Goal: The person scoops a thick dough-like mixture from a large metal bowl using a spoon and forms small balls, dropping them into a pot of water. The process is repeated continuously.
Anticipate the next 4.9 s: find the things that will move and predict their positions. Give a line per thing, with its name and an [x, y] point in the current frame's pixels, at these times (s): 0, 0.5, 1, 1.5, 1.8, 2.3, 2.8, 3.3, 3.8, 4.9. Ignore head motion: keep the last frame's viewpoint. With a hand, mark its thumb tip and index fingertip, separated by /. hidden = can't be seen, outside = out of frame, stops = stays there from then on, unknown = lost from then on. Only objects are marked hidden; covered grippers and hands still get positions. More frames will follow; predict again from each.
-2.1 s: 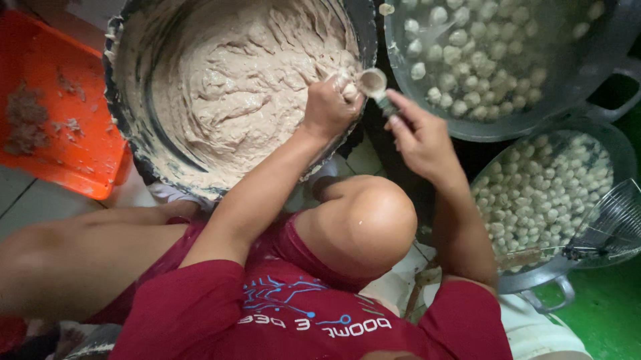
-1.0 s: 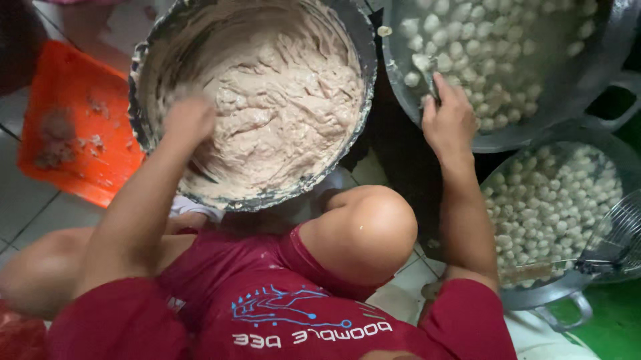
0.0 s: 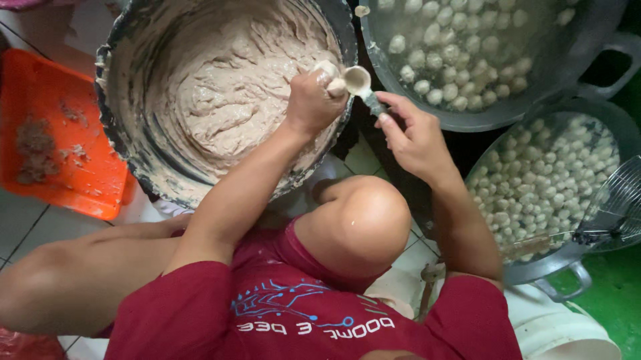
small spoon with gray-green handle: [367, 93] [404, 72] [386, 78] [360, 102] [399, 68] [374, 88] [364, 98] [393, 78] [400, 62] [384, 83]
left hand: [347, 82]/[339, 81] [353, 77]/[342, 81] [342, 77]/[330, 80] [351, 87]/[346, 84] [353, 82]/[345, 82] [347, 84]/[335, 82] [349, 91]/[342, 87] [353, 80]/[345, 84] [346, 86]/[327, 74] [356, 82]/[346, 82]
right hand: [383, 119]/[378, 96] [406, 98]/[407, 73] [399, 105]/[397, 78] [376, 124]/[368, 103] [402, 101]/[402, 76] [392, 116]/[385, 91] [383, 123]/[376, 98] [402, 104]/[401, 74] [407, 87]/[408, 61] [398, 105]/[396, 79]

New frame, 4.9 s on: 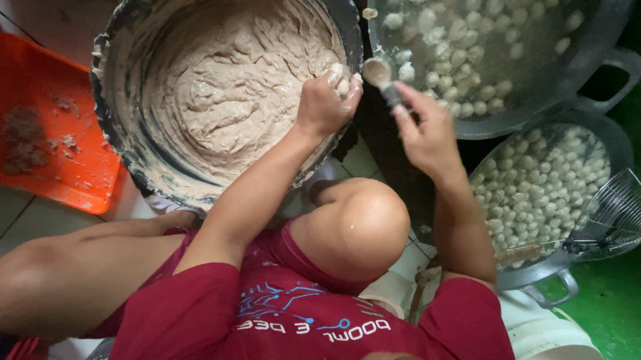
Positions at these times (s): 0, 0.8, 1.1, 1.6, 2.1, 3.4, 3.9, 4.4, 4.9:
small spoon with gray-green handle: [386, 86] [374, 95] [363, 104] [363, 104] [406, 77] [412, 64] [369, 95] [403, 77] [391, 79]
left hand: [357, 84]/[348, 83] [352, 89]/[343, 87] [356, 90]/[348, 93] [359, 95]/[350, 86] [350, 88]/[338, 88] [337, 88]/[322, 84] [350, 88]/[342, 87] [356, 85]/[349, 82] [344, 90]/[331, 93]
right hand: [399, 108]/[398, 83] [393, 117]/[388, 94] [383, 126]/[374, 102] [379, 128]/[372, 103] [413, 102]/[413, 78] [418, 84]/[425, 65] [384, 118]/[382, 99] [407, 104]/[407, 76] [400, 108]/[402, 78]

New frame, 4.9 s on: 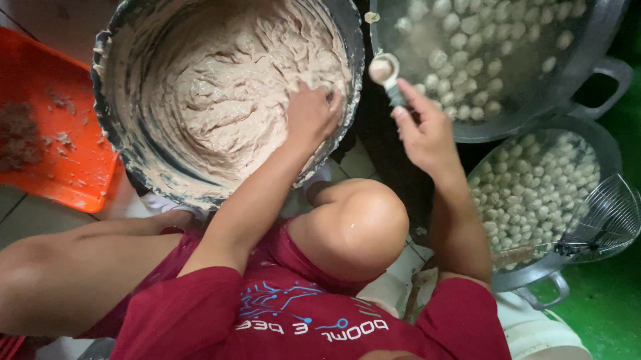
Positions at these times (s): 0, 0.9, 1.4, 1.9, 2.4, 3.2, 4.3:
small spoon with gray-green handle: [390, 82] [400, 83] [397, 78] [428, 63] [360, 109] [366, 104] [381, 95]
left hand: [343, 93]/[329, 95] [355, 90]/[345, 92] [335, 79]/[297, 38] [345, 95]/[334, 93] [353, 99]/[347, 96] [354, 99]/[344, 89] [358, 92]/[348, 93]
right hand: [399, 111]/[401, 82] [405, 110]/[406, 80] [403, 103]/[405, 80] [427, 92]/[433, 77] [375, 129]/[370, 110] [384, 127]/[378, 101] [394, 120]/[392, 89]

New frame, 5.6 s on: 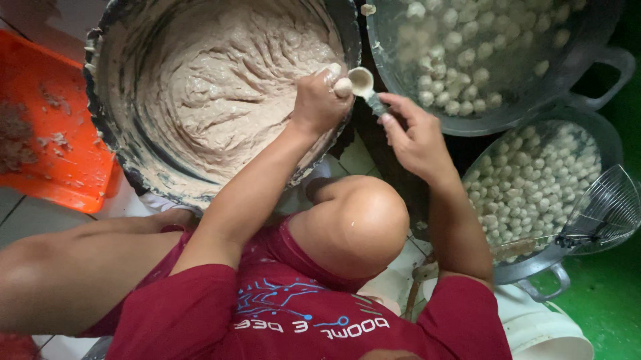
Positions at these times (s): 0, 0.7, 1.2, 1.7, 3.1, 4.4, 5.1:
small spoon with gray-green handle: [369, 95] [365, 98] [420, 64] [363, 98] [359, 101] [377, 91] [370, 94]
left hand: [351, 84]/[344, 79] [360, 90]/[349, 85] [345, 83]/[335, 85] [355, 91]/[343, 94] [352, 90]/[342, 94] [349, 83]/[339, 85] [358, 88]/[346, 87]
right hand: [387, 119]/[383, 99] [381, 122]/[375, 96] [418, 94]/[423, 67] [385, 121]/[377, 97] [380, 124]/[370, 102] [394, 110]/[391, 95] [388, 118]/[385, 92]

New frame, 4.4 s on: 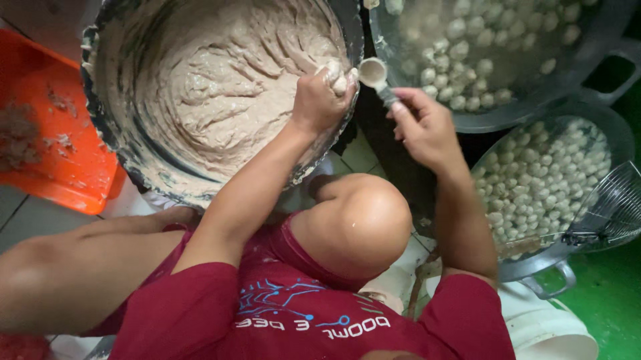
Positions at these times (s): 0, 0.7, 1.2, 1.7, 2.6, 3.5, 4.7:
small spoon with gray-green handle: [381, 86] [374, 89] [411, 63] [361, 98] [403, 56] [498, 320] hidden
pink plastic water dipper: hidden hidden hidden hidden outside [510, 321] hidden
left hand: [351, 78]/[342, 80] [360, 83]/[349, 82] [347, 82]/[332, 81] [359, 84]/[348, 82] [313, 86]/[303, 90] [276, 88]/[272, 67] [276, 146]/[276, 122]
right hand: [398, 106]/[395, 90] [392, 114]/[388, 87] [419, 89]/[425, 62] [381, 121]/[372, 98] [404, 79]/[413, 49] [497, 327]/[491, 327] unknown

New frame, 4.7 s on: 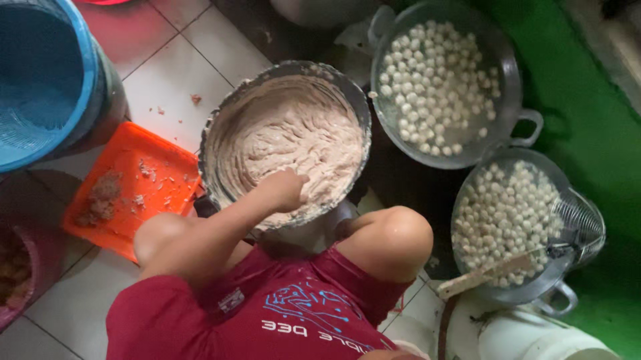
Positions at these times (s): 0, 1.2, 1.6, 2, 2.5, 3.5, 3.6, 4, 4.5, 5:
small spoon with gray-green handle: hidden outside outside hidden hidden [412, 138] [421, 131] [364, 154] [385, 142] [388, 140]
pink plastic water dipper: hidden outside outside [558, 178] outside hidden hidden hidden hidden hidden
left hand: [304, 200]/[303, 184] [308, 192]/[303, 182] [302, 189]/[301, 180] [282, 192]/[278, 177] [265, 191]/[267, 170] [332, 154]/[321, 142] [341, 149]/[333, 150] [352, 150]/[343, 152] [358, 150]/[350, 152] [350, 155]/[337, 155]

